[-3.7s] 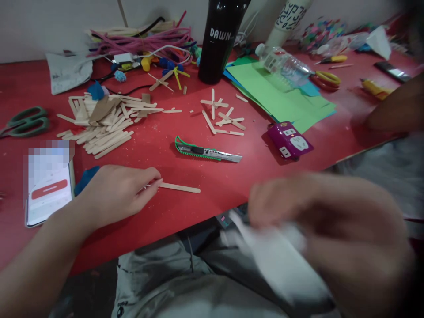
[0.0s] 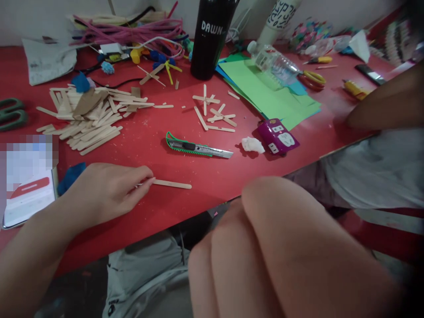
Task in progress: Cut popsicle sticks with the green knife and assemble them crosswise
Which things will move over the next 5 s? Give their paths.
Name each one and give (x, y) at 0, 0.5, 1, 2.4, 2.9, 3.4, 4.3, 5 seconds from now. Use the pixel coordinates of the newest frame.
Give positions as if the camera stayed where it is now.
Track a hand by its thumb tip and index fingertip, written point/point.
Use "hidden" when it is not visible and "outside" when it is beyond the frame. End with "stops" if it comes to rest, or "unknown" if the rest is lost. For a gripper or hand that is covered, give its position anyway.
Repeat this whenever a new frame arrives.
green utility knife: (197, 148) (197, 148) (197, 148) (197, 148) (197, 148) (184, 148) (223, 145) (239, 173)
wooden popsicle stick: hidden (169, 183) (168, 183) (179, 156) (170, 161) (151, 159) (130, 146) (156, 153)
small white tissue wad: hidden (136, 185) hidden (161, 205) (148, 198) (136, 192) (138, 187) (150, 190)

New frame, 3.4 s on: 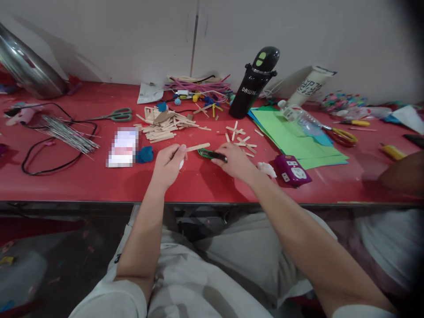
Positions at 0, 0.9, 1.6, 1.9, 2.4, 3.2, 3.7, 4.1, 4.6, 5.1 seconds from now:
green utility knife: (213, 155) (242, 153) (245, 160) (243, 161) (232, 171) (227, 169) (238, 159) (248, 160) (238, 166) (229, 171)
wooden popsicle stick: (196, 148) (187, 138) (200, 145) (200, 146) (197, 149) (195, 148) (202, 146) (197, 147) stops
right hand: (213, 159)/(214, 154) (220, 154)/(222, 155) (223, 149)/(217, 148) (222, 152)/(215, 150) (214, 161)/(207, 162) (213, 162)/(205, 161) (224, 145)/(215, 148) (229, 145)/(221, 145) (222, 155)/(213, 153) (215, 159)/(207, 157)

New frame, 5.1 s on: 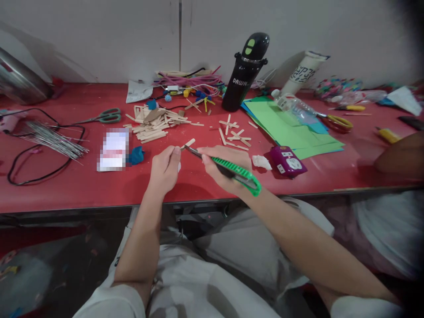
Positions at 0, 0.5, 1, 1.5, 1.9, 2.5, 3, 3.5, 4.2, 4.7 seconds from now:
green utility knife: (224, 167) (232, 145) (230, 143) (226, 143) (234, 142) (235, 159) (235, 140) (240, 143) (240, 159) (246, 153)
wooden popsicle stick: (187, 144) (187, 147) (184, 147) (188, 145) (185, 147) (189, 148) (189, 148) (191, 154) (190, 160) (194, 160)
right hand: (205, 157)/(197, 155) (216, 136)/(210, 142) (218, 136)/(212, 139) (218, 136)/(214, 140) (221, 131)/(216, 136) (212, 147)/(205, 148) (227, 130)/(221, 137) (221, 137)/(215, 141) (211, 159)/(206, 157) (216, 150)/(212, 150)

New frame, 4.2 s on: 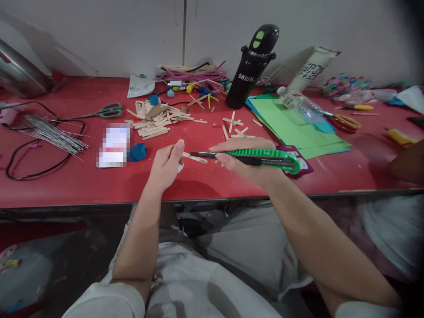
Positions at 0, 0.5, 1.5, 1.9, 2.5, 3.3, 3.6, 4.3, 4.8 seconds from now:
green utility knife: (246, 157) (253, 151) (247, 146) (235, 145) (241, 139) (233, 143) (239, 139) (246, 152) (249, 163)
right hand: (216, 157)/(210, 154) (221, 148)/(217, 148) (220, 143)/(214, 148) (218, 138)/(216, 146) (226, 130)/(221, 137) (218, 136)/(216, 142) (228, 129)/(226, 135) (218, 147)/(214, 149) (217, 163)/(210, 160)

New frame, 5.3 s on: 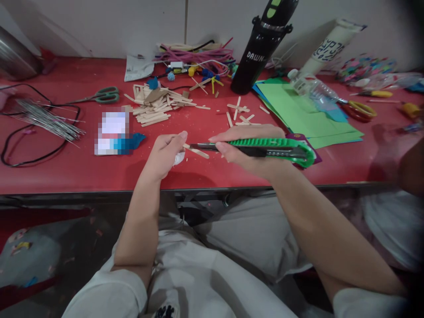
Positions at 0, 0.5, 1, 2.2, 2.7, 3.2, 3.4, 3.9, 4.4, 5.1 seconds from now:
green utility knife: (254, 148) (254, 131) (254, 129) (253, 126) (258, 129) (256, 132) (252, 130) (252, 126) (220, 147) (220, 151)
wooden popsicle stick: (195, 150) (197, 154) (199, 155) (201, 149) (199, 152) (199, 154) (200, 157) (191, 140) (196, 131) (205, 132)
left hand: (186, 132)/(180, 153) (189, 132)/(182, 155) (189, 134)/(181, 157) (190, 132)/(174, 156) (188, 133)/(177, 156) (189, 133)/(180, 156) (193, 134)/(182, 159) (178, 124)/(170, 151) (183, 125)/(180, 151) (198, 139)/(190, 154)
right hand: (216, 147)/(210, 145) (224, 125)/(220, 133) (227, 121)/(226, 130) (237, 111)/(230, 123) (232, 119)/(229, 128) (230, 125)/(223, 132) (226, 122)/(223, 133) (242, 112)/(242, 123) (206, 138)/(217, 136) (204, 138)/(206, 145)

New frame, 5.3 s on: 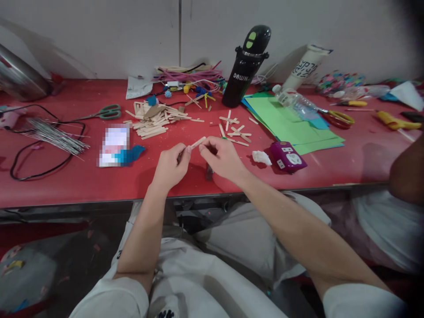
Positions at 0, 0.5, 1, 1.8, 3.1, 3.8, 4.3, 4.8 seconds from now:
green utility knife: (212, 162) (214, 158) (234, 133) (240, 142) (228, 140) (248, 144) (254, 133) (246, 138)
wooden popsicle stick: (197, 143) (196, 142) (193, 153) (194, 161) (200, 159) (199, 153) (189, 142) (191, 133)
left hand: (192, 149)/(183, 162) (189, 144)/(179, 161) (184, 147)/(171, 162) (186, 143)/(175, 165) (189, 148)/(185, 165) (191, 144)/(179, 164) (178, 137)/(171, 159) (183, 142)/(184, 157)
right hand: (199, 148)/(204, 156) (206, 154)/(225, 156) (224, 118)/(220, 138) (211, 142)/(212, 146) (214, 126)/(218, 139) (220, 132)/(215, 143) (228, 122)/(231, 127) (221, 131)/(221, 133)

